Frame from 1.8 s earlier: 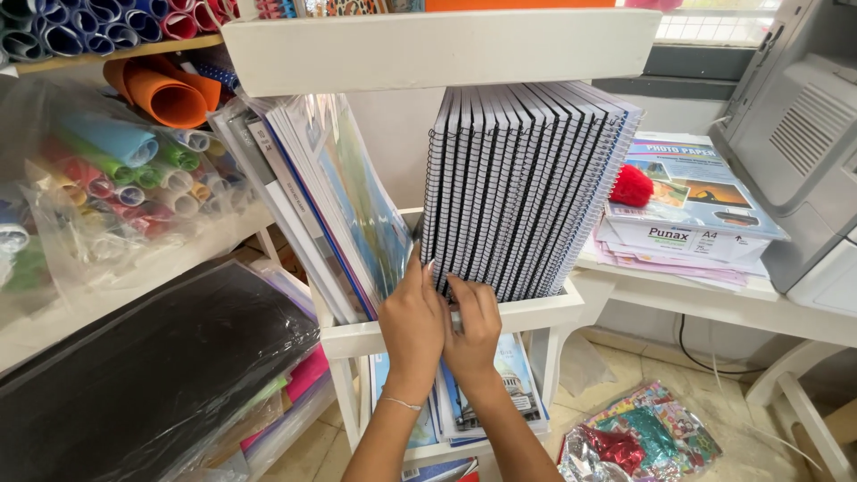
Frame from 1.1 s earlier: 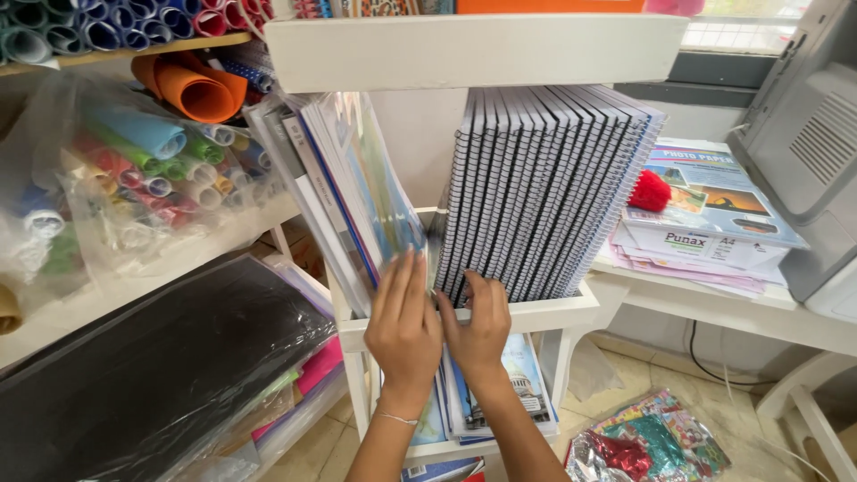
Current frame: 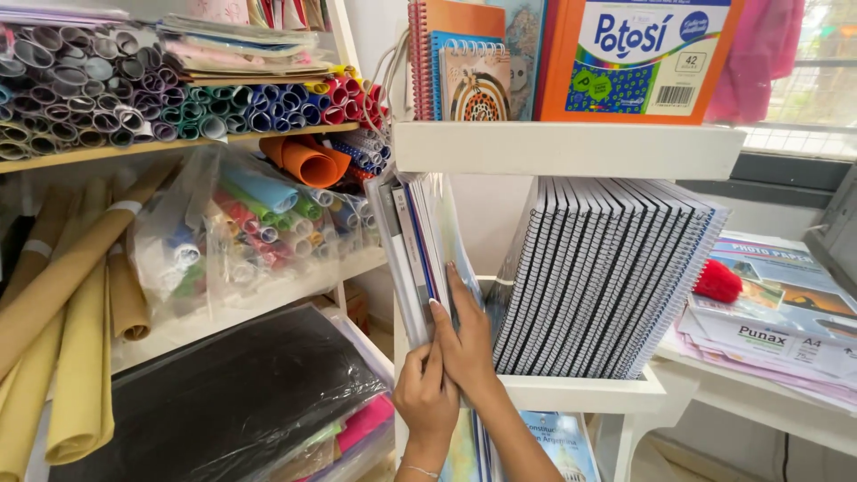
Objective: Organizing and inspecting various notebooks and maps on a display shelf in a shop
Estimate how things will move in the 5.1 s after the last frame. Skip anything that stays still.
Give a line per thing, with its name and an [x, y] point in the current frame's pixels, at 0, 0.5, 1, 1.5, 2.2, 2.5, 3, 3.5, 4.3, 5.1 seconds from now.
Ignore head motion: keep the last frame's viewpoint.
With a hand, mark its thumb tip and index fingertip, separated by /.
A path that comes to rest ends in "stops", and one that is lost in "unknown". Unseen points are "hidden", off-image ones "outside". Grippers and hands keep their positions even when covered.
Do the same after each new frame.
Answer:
left hand: [439, 352]/[440, 337] [430, 344]/[403, 322] [441, 343]/[410, 319] [440, 349]/[437, 321] [444, 346]/[449, 323] [439, 347]/[447, 320] [443, 344]/[444, 318] [437, 341]/[446, 319] [468, 336]/[459, 309] [448, 324]/[447, 324]
right hand: [437, 303]/[449, 266] [422, 323]/[457, 288] [458, 325]/[453, 310] [457, 326]/[461, 301] [456, 328]/[454, 307] [454, 333]/[453, 311] [458, 335]/[456, 310] [465, 330]/[464, 298] [459, 331]/[460, 306] [454, 361]/[459, 336]

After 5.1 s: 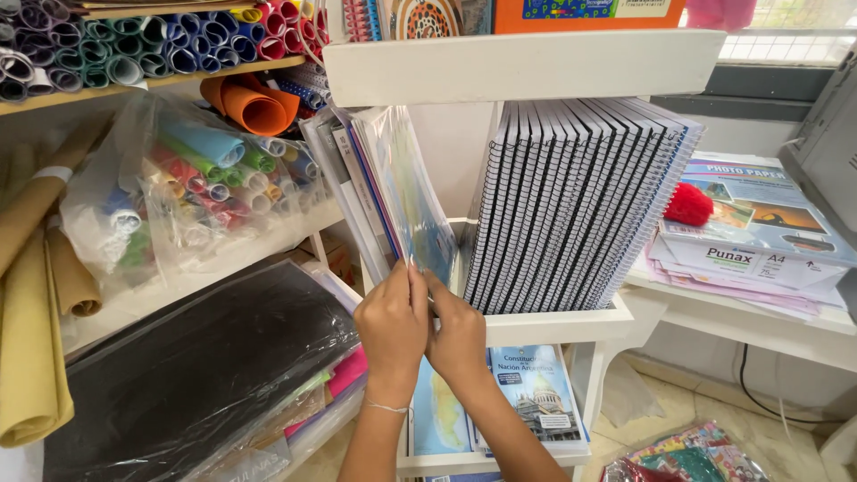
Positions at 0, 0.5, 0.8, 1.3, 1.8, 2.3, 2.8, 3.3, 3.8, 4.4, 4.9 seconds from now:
plastic-wrapped Argentina map pack: [415, 208] [427, 202] [425, 203] [387, 229] [270, 294] [234, 300] outside outside outside outside [112, 5]
left hand: [411, 266]/[410, 265] [453, 244]/[436, 224] [453, 258]/[444, 234] [408, 313]/[413, 324] [271, 400]/[252, 384] [113, 336]/[96, 316] unknown
right hand: [422, 302]/[426, 276] [428, 282]/[436, 268] [436, 296]/[444, 300] [418, 371]/[418, 323] [387, 326]/[433, 244] [256, 251]/[274, 137] outside outside outside outside outside

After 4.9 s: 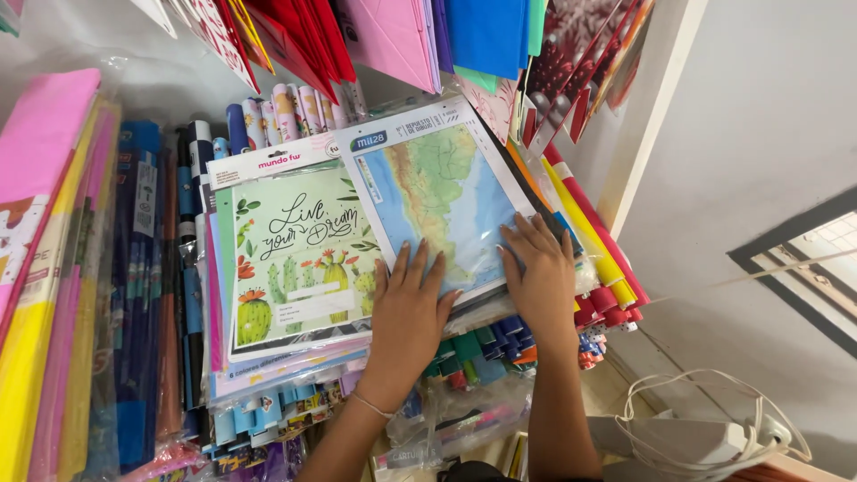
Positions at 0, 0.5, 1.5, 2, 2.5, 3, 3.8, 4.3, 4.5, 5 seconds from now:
left hand: [458, 287]/[444, 257] [471, 365]/[476, 326] outside outside outside outside outside outside outside outside
right hand: [501, 250]/[500, 231] [493, 330]/[501, 303] outside outside outside outside outside outside outside outside

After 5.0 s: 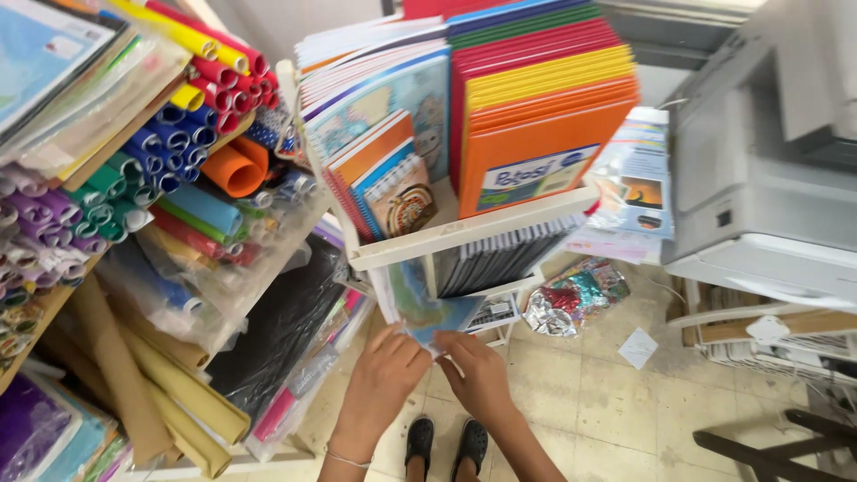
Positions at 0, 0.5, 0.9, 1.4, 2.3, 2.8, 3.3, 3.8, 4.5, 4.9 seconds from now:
plastic-wrapped Argentina map pack: [426, 305] [546, 418] outside outside hidden hidden hidden hidden hidden hidden
left hand: [420, 356]/[430, 356] [581, 461]/[563, 458] outside/[723, 473] outside outside unknown
right hand: [441, 354]/[435, 343] [544, 418]/[538, 389] outside outside unknown

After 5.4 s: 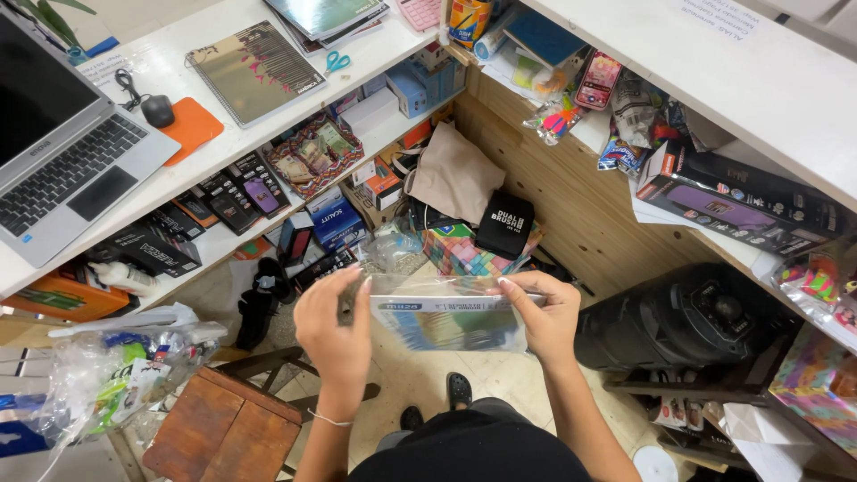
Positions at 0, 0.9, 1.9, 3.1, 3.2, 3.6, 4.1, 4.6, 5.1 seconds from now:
plastic-wrapped Argentina map pack: [449, 315] [427, 337] [402, 454] outside outside outside hidden hidden hidden
left hand: [363, 281]/[359, 275] [407, 338]/[401, 333] outside/[396, 481] outside outside unknown
right hand: [499, 281]/[497, 280] [442, 300]/[446, 287] [405, 440]/[405, 468] outside outside unknown

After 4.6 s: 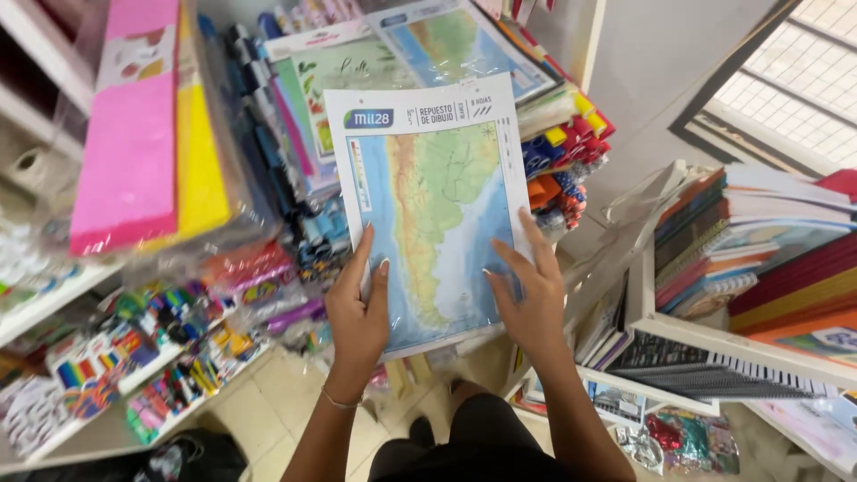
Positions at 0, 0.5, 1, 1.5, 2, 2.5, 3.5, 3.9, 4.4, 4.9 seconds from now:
plastic-wrapped Argentina map pack: [431, 217] [450, 117] [453, 84] [446, 96] [459, 69] [471, 71] [471, 71] [471, 71] hidden hidden
left hand: [383, 266]/[373, 224] [447, 108]/[411, 74] [458, 66]/[424, 20] [478, 86]/[454, 57] [501, 104]/[491, 81] [507, 231]/[515, 200] [636, 411]/[664, 377] [672, 386]/[694, 368] [637, 365]/[644, 360] [615, 367]/[620, 353]
right hand: [492, 267]/[493, 240] [515, 106]/[508, 93] [499, 53]/[500, 35] [493, 59]/[493, 42] [517, 75]/[514, 60] [518, 206]/[512, 191] [687, 405]/[697, 384] [690, 381]/[694, 362] [645, 352]/[655, 344] [622, 352]/[638, 336]

